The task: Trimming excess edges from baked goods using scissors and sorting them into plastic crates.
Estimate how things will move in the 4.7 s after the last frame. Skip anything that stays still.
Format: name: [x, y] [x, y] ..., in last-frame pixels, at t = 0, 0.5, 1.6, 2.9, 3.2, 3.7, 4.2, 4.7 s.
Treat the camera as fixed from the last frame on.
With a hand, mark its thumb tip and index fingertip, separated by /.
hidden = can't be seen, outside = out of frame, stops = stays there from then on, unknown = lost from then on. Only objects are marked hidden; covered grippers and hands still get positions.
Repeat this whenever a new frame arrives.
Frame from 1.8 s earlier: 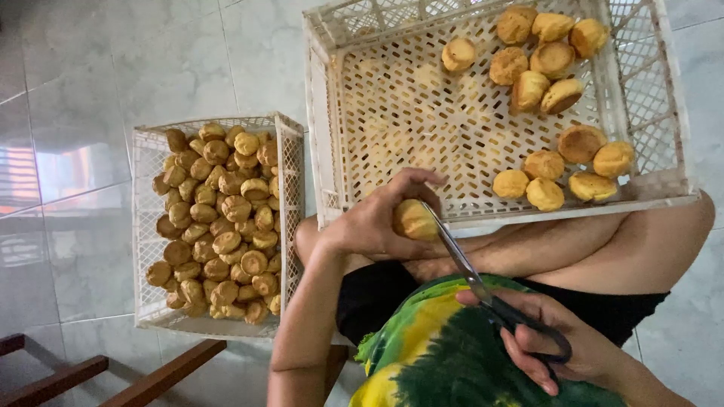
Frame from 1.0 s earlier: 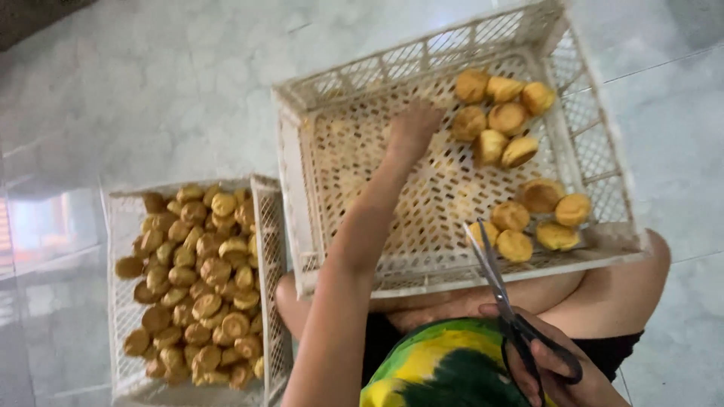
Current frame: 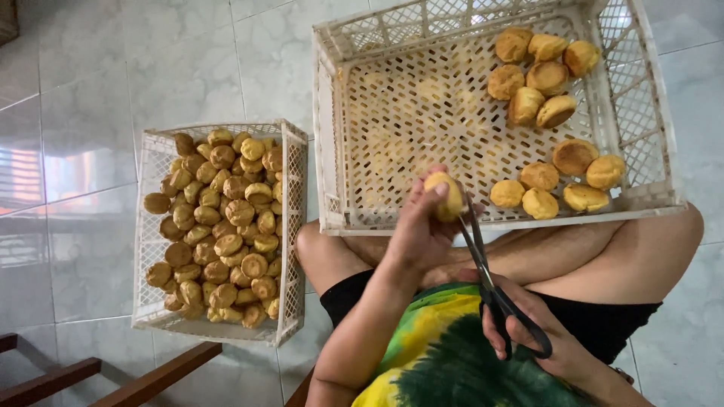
black-handled scissors: [486, 279] [490, 283] [517, 269] [483, 291] [486, 293] [486, 285] [491, 287] [495, 289]
golden round pastry: [525, 105] [525, 105] [525, 105] [422, 188] [418, 189] [442, 214] [445, 217] [363, 194]
left hand: [445, 190]/[441, 166] [451, 225]/[450, 182] [446, 133]/[433, 83] [414, 179]/[419, 164] [399, 174]/[425, 172] [434, 200]/[447, 192] [458, 237]/[451, 191] [378, 212]/[378, 176]
right hand: [512, 313]/[461, 272] [529, 322]/[465, 276] [547, 291]/[490, 268] [500, 329]/[464, 283] [503, 331]/[464, 284] [500, 316]/[467, 271] [531, 319]/[467, 280] [539, 313]/[477, 294]

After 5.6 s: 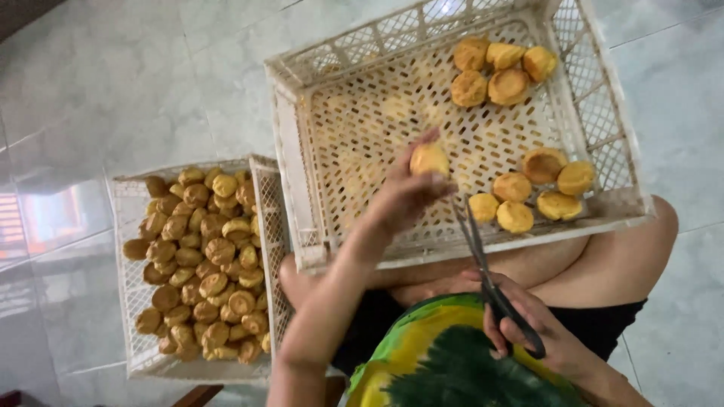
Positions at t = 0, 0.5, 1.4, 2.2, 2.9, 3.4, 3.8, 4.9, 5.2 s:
black-handled scissors: [488, 283] [462, 309] [465, 313] [469, 319] [493, 281] [530, 267] [466, 290] [473, 312] [470, 316]
golden round pastry: [429, 163] [388, 216] [398, 255] [392, 270] hidden hidden hidden hidden hidden
golden round pastry: [469, 88] [469, 88] [469, 88] [469, 88] [469, 88] [448, 138] [387, 201] [407, 246] [405, 260]
left hand: [443, 183]/[438, 129] [403, 214]/[395, 179] [413, 278]/[420, 222] [397, 288]/[421, 212] [406, 182]/[378, 117] [452, 154]/[439, 131] [396, 193]/[388, 161] [434, 269]/[423, 210] [418, 286]/[424, 219]
right hand: [499, 315]/[464, 271] [487, 353]/[440, 303] [509, 346]/[450, 314] [520, 346]/[453, 325] [527, 304]/[473, 285] [550, 291]/[505, 265] [489, 331]/[445, 287] [520, 349]/[451, 310] [520, 343]/[451, 319]

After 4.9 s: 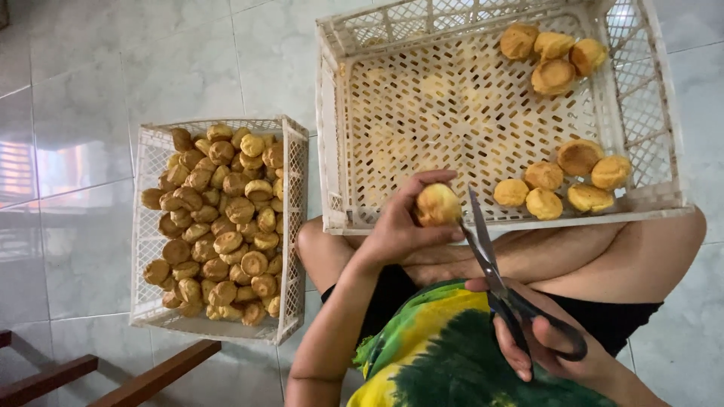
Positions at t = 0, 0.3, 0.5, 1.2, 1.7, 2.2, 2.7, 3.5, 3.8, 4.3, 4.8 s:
black-handled scissors: [494, 280] [490, 285] [485, 284] [513, 258] [545, 240] [491, 274] [491, 279] [490, 289] [490, 284] [487, 290] [514, 263]
golden round pastry: [553, 77] [553, 77] [553, 77] [553, 77] [506, 98] [429, 160] [452, 185] [437, 201] [448, 214] [429, 211] hidden
left hand: [456, 238]/[453, 178] [438, 254]/[453, 186] [438, 256]/[455, 174] [476, 132]/[492, 73] [493, 99]/[503, 69] [419, 158]/[417, 126] [443, 185]/[449, 150] [428, 231]/[437, 170] [437, 247]/[458, 185] [416, 249]/[452, 185] [413, 115]/[384, 56]
right hand: [543, 314]/[469, 280] [542, 311]/[467, 289] [528, 312]/[465, 288] [547, 285]/[492, 259] [567, 265]/[518, 240] [528, 311]/[465, 268] [522, 319]/[466, 270] [544, 340]/[462, 289] [535, 333]/[463, 282] [522, 338]/[464, 295] [555, 291]/[490, 266]

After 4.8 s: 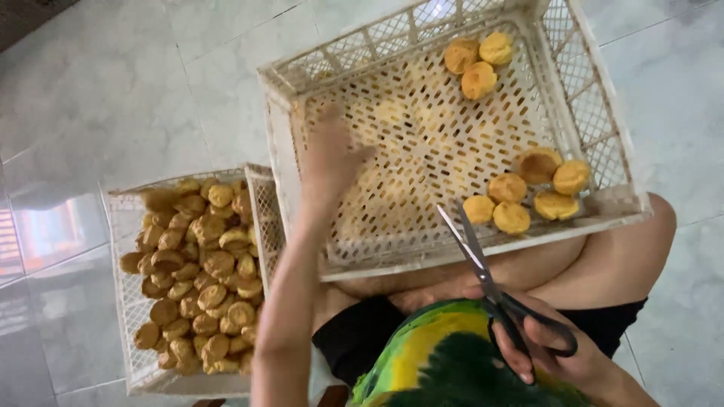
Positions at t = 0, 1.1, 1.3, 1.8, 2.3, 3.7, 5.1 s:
black-handled scissors: [489, 286] [467, 307] [467, 305] [474, 309] [464, 320] [463, 289] [470, 307]
golden round pastry: [460, 55] [390, 208] [409, 229] [409, 243] [391, 257] hidden hidden
golden round pastry: [478, 80] [478, 80] [478, 80] [478, 80] [478, 80] [402, 186] [408, 234]
left hand: [373, 151]/[336, 100] [388, 197]/[386, 171] [411, 219]/[411, 189] [432, 258]/[422, 209] [406, 284]/[416, 219] [408, 193]/[395, 159] [417, 241]/[413, 198]
right hand: [528, 313]/[469, 290] [492, 351]/[444, 299] [488, 348]/[445, 293] [513, 347]/[449, 304] [483, 358]/[444, 316] [485, 327]/[448, 284] [506, 342]/[449, 300]

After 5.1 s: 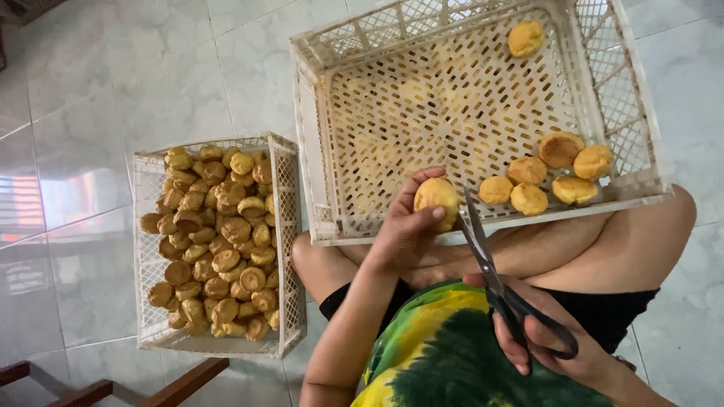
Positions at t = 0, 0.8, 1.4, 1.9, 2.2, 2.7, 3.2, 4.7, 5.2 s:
black-handled scissors: [493, 282] [503, 279] [551, 240] [518, 237] [481, 277] [481, 282] [493, 290] hidden hidden
golden round pastry: [437, 203] [360, 191] hidden hidden hidden hidden hidden hidden hidden
yellow round pastry: [525, 38] [525, 38] [491, 84] [465, 118] [412, 172] [437, 206] [440, 224] hidden hidden
left hand: [442, 214]/[440, 172] [368, 218]/[374, 180] [508, 60]/[533, 12] [463, 126]/[463, 106] [414, 168]/[411, 142] [442, 202]/[441, 174] [450, 250]/[458, 196] [233, 180]/[196, 169] [216, 142]/[187, 137]
right hand: [532, 315]/[469, 276] [546, 299]/[482, 283] [584, 268]/[524, 240] [540, 266]/[493, 233] [509, 310]/[456, 273] [490, 312]/[461, 268] [537, 319]/[465, 285] unknown

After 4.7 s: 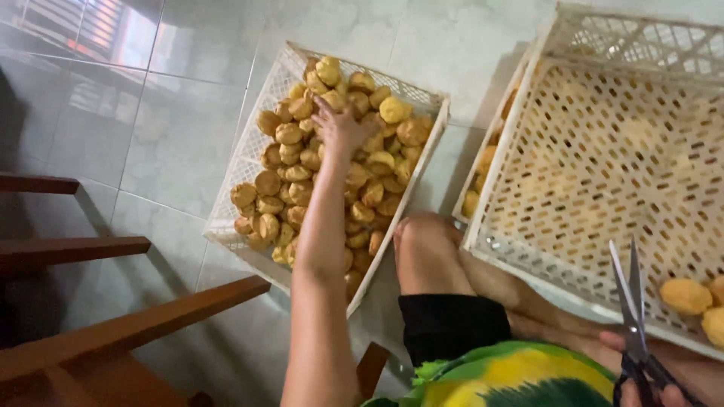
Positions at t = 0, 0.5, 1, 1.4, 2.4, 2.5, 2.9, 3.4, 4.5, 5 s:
black-handled scissors: hidden hidden hidden [702, 323] [710, 395] [705, 397] [703, 393] outside outside [723, 397]
yellow round pastry: outside outside outside outside [723, 252] [721, 255] [722, 286] [711, 295] hidden hidden
yellow round pastry: [686, 296] [686, 296] [686, 296] [686, 296] [686, 296] [686, 296] [686, 296] [686, 296] [708, 280] [662, 231]
left hand: [381, 121]/[349, 93] [389, 75]/[362, 58] [315, 58]/[305, 32] outside [689, 227]/[692, 204] [689, 226]/[690, 206] [702, 265]/[702, 241] [709, 314]/outside [720, 305]/[698, 277] [691, 231]/[685, 201]

